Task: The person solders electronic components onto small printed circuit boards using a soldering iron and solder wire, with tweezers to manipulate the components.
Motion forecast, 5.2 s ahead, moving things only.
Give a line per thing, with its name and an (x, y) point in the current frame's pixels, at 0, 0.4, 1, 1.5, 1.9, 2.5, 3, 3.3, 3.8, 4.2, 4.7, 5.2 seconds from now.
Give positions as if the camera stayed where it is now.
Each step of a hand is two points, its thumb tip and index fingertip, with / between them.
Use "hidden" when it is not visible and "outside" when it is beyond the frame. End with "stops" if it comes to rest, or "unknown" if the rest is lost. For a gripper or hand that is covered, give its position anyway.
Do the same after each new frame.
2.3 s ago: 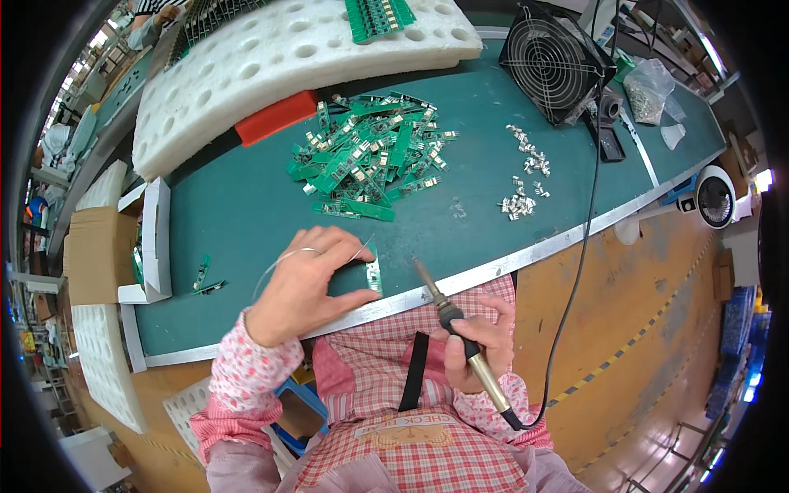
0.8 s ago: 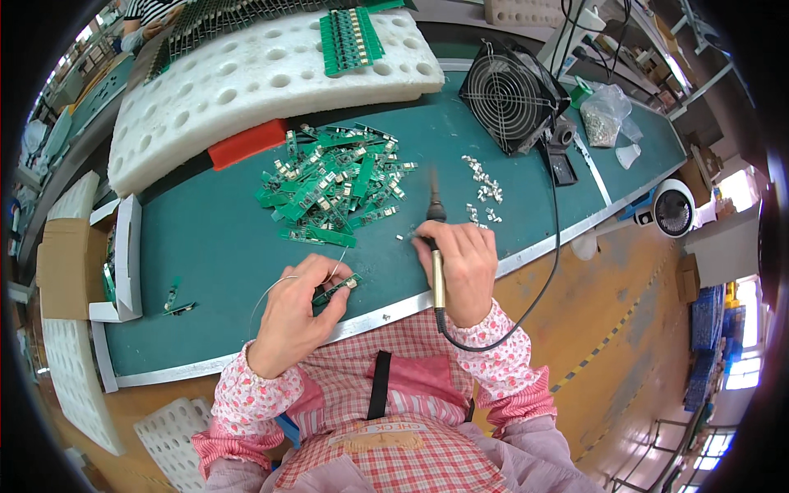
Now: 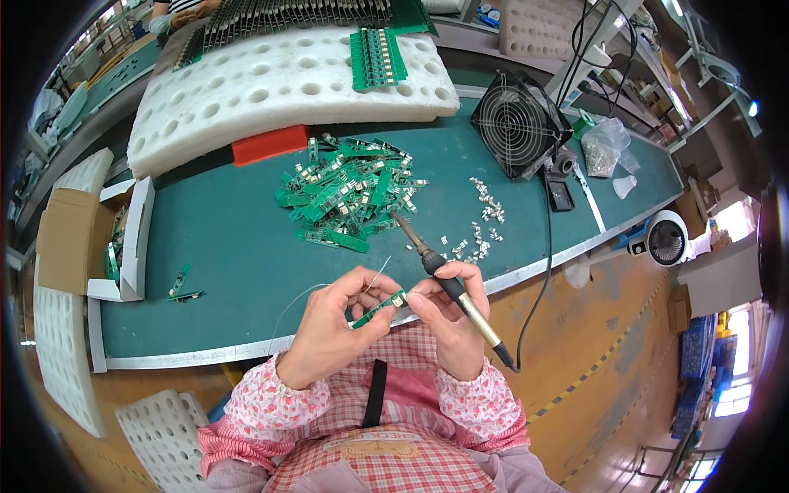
soldering iron: (454, 290) (454, 294) (453, 297) (441, 315) (417, 318) (413, 321) (409, 319) (461, 363) (449, 368) (440, 375) (469, 347) (467, 331)
solder wire: (318, 286) (317, 291) (319, 291) (323, 292) (315, 279) (313, 292) (306, 318) stops
small green circuit board: (378, 309) (380, 316) (376, 316) (383, 309) (389, 303) (375, 299) (368, 291) stops
left hand: (389, 313)/(391, 291) (391, 320)/(394, 299) (389, 319)/(391, 302) (383, 313)/(387, 306) (370, 315)/(382, 308) (365, 317)/(373, 306) (366, 324)/(358, 329) stops
right hand: (411, 300)/(438, 272) (414, 306)/(436, 276) (411, 310)/(432, 277) (404, 320)/(426, 301) (392, 318)/(406, 302) (385, 321)/(399, 308) (383, 321)/(398, 305) (432, 353)/(441, 339) (434, 363)/(438, 351) (419, 374)/(424, 364) (460, 342)/(462, 334) (459, 328)/(456, 318)

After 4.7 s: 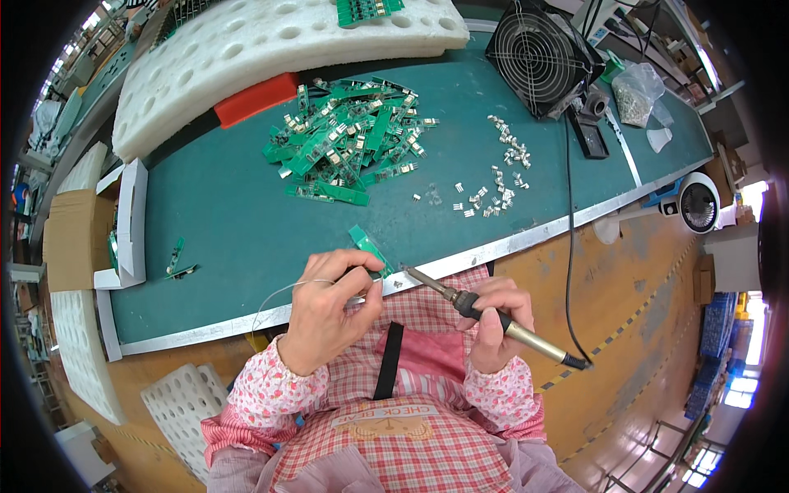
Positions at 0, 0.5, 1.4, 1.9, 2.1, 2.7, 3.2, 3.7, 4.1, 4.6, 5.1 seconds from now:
soldering iron: (488, 316) (486, 297) (487, 293) (428, 314) (450, 283) (475, 297) (464, 345) (441, 361) (456, 367) (493, 351) (518, 335)
solder wire: (308, 281) (311, 282) (311, 282) (319, 321) (282, 308) (309, 288) (312, 284) (314, 283) (315, 284) (304, 241) (165, 268)
small green circuit board: (370, 249) (370, 249) (371, 250) (372, 247) (372, 247) (376, 253) (379, 252) (380, 250) (381, 253) (319, 216) (259, 181)
small green circuit board: (184, 272) (184, 272) (184, 272) (184, 272) (184, 272) (184, 272) (184, 272) (184, 272) (184, 272) (184, 272) (246, 267)
left hand: (372, 288)/(364, 294) (375, 290)/(367, 292) (377, 290)/(370, 292) (381, 336)/(371, 336) (332, 306)/(325, 317) (375, 294)/(367, 294) (374, 293)/(372, 293) (378, 291)/(374, 290) (378, 290)/(377, 287) (352, 237)/(365, 230) (198, 252)/(197, 237)
right hand: (478, 310)/(481, 300) (477, 293)/(474, 281) (472, 291)/(472, 283) (408, 324)/(407, 316) (408, 289)/(426, 260) (444, 298)/(456, 275) (451, 333)/(445, 332) (427, 350)/(422, 335) (446, 355)/(432, 351) (478, 340)/(473, 330) (510, 323)/(507, 313)

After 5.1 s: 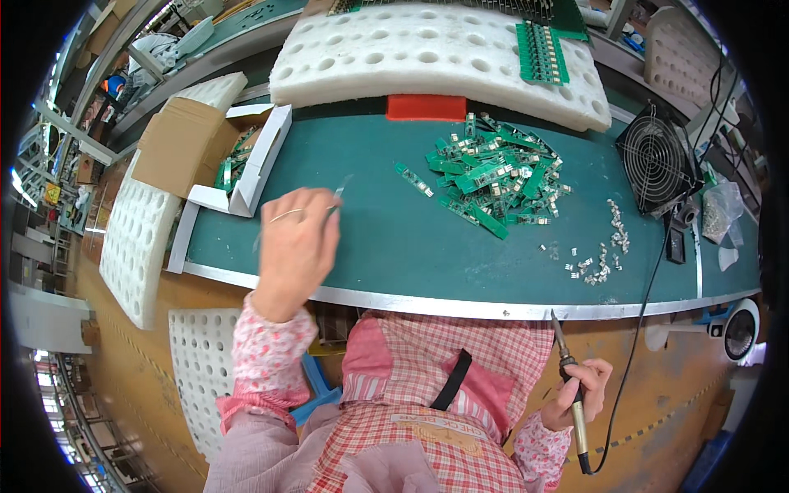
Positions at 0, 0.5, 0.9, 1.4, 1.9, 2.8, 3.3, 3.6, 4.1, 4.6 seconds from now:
soldering iron: (573, 388) (554, 374) (540, 361) (542, 352) (530, 355) (522, 355) (530, 359) (532, 363) (542, 370) (487, 332)
solder wire: (290, 213) (384, 236) (402, 239) (406, 245) (400, 289) (409, 277) (407, 279) (407, 277) (397, 235) (400, 311)
small green circuit board: (375, 246) (455, 270) (471, 267) (472, 276) (469, 275) (465, 275) (465, 275) (466, 274) (453, 261) (446, 268)
left hand: (331, 214)/(336, 201) (451, 268)/(466, 241) (456, 254)/(461, 239) (454, 285)/(457, 266) (455, 301)/(440, 309) (454, 289)/(459, 279) (453, 289)/(461, 282) (454, 289)/(461, 282) (442, 271)/(453, 254) (448, 344)/(442, 334)
right hand: (571, 375)/(571, 367) (549, 358)/(553, 347) (530, 349)/(537, 336) (536, 344)/(541, 332) (522, 347)/(526, 336) (510, 341)/(514, 338) (520, 347)/(521, 344) (526, 352)/(527, 346) (542, 363)/(541, 356) (463, 336)/(469, 323)

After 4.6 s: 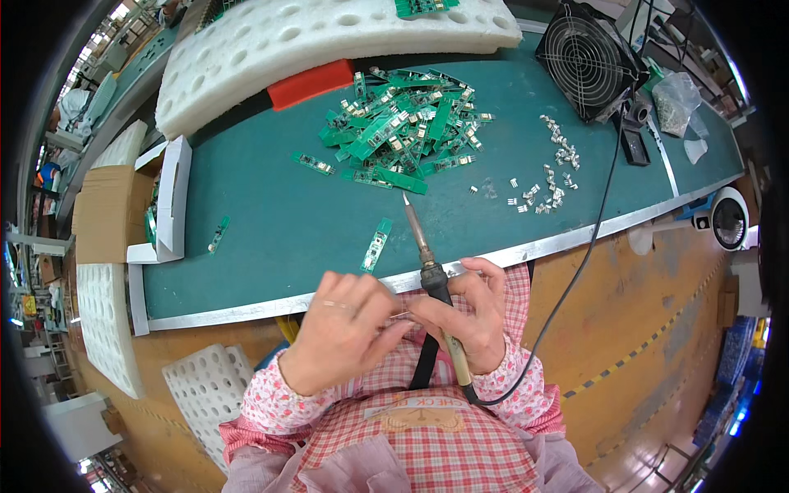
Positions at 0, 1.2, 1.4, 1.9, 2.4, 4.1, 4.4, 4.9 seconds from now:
soldering iron: (440, 299) (437, 323) (431, 327) (446, 326) (499, 234) (488, 261) (492, 262) (493, 276)
solder wire: (339, 306) (307, 252) (310, 228) (310, 224) (315, 231) (355, 228) (359, 235) (364, 238)
small green circuit board: (376, 245) (376, 245) (376, 247) (374, 247) (370, 259) (404, 256) (413, 266) (417, 266)
tiny metal connector: (473, 189) (473, 189) (473, 189) (473, 189) (473, 189) (436, 261) (441, 268) (448, 268)
left hand: (402, 324)/(390, 316) (367, 263)/(362, 259) (360, 256)/(369, 232) (364, 251)/(368, 234) (350, 265)/(382, 253) (414, 271)/(421, 248) (415, 278)/(431, 258) (420, 281)/(436, 261)
right hand: (417, 310)/(415, 297) (415, 312)/(415, 304) (408, 315)/(406, 307) (424, 319)/(420, 310) (479, 228)/(482, 209) (443, 265)/(462, 239) (450, 270)/(468, 240) (456, 271)/(475, 246)

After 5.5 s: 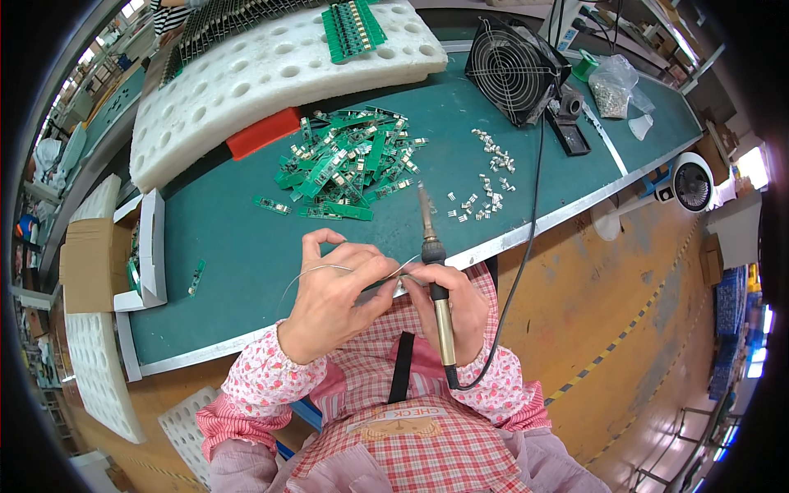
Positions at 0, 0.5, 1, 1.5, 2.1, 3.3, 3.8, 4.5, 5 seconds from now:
soldering iron: (438, 283) (434, 288) (427, 291) (432, 293) (472, 336) (456, 346) (480, 322) (483, 293) (484, 291)
solder wire: (330, 266) (331, 275) (322, 287) (323, 295) stops
small green circuit board: (380, 283) (379, 277) (379, 270) (378, 261) stops
left hand: (387, 283)/(392, 274) (390, 282)/(395, 274) (379, 300)/(383, 292) (380, 299)/(368, 305) stops
right hand: (410, 284)/(421, 267) (411, 284)/(415, 275) (401, 287)/(409, 278) (407, 293)/(416, 278) (457, 335)/(458, 322) (436, 341)/(442, 331) (469, 320)/(470, 307) (474, 293)/(466, 285) (471, 293)/(464, 283)

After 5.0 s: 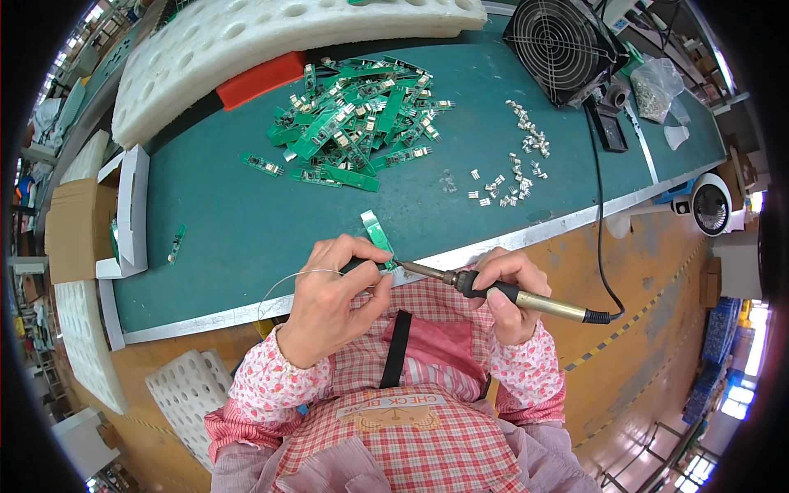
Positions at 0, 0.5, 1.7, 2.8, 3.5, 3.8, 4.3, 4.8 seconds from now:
soldering iron: (498, 291) (511, 308) (419, 370) (460, 367) (522, 344) (503, 339) (407, 307) (436, 319)
solder wire: (317, 270) (309, 257) (316, 255) (324, 232) (191, 241) (169, 260) (281, 296) (247, 290)
small green circuit board: (378, 239) (381, 238) (385, 238) (393, 251) hidden hidden hidden hidden
small green circuit board: (176, 244) (176, 244) (176, 244) (176, 244) (176, 244) (211, 241) (303, 241) (303, 241)
left hand: (381, 283)/(370, 288) (372, 281)/(360, 288) (384, 280)/(369, 284) (379, 255)/(385, 246) (239, 211)/(231, 215) (205, 250)/(201, 235) (331, 306)/(344, 301) (298, 285)/(285, 301)
right hand: (484, 292)/(477, 277) (501, 302)/(499, 294) (392, 365)/(412, 345) (447, 355)/(446, 346) (510, 334)/(516, 323) (487, 329)/(496, 316) (383, 314)/(374, 290) (418, 310)/(418, 299)

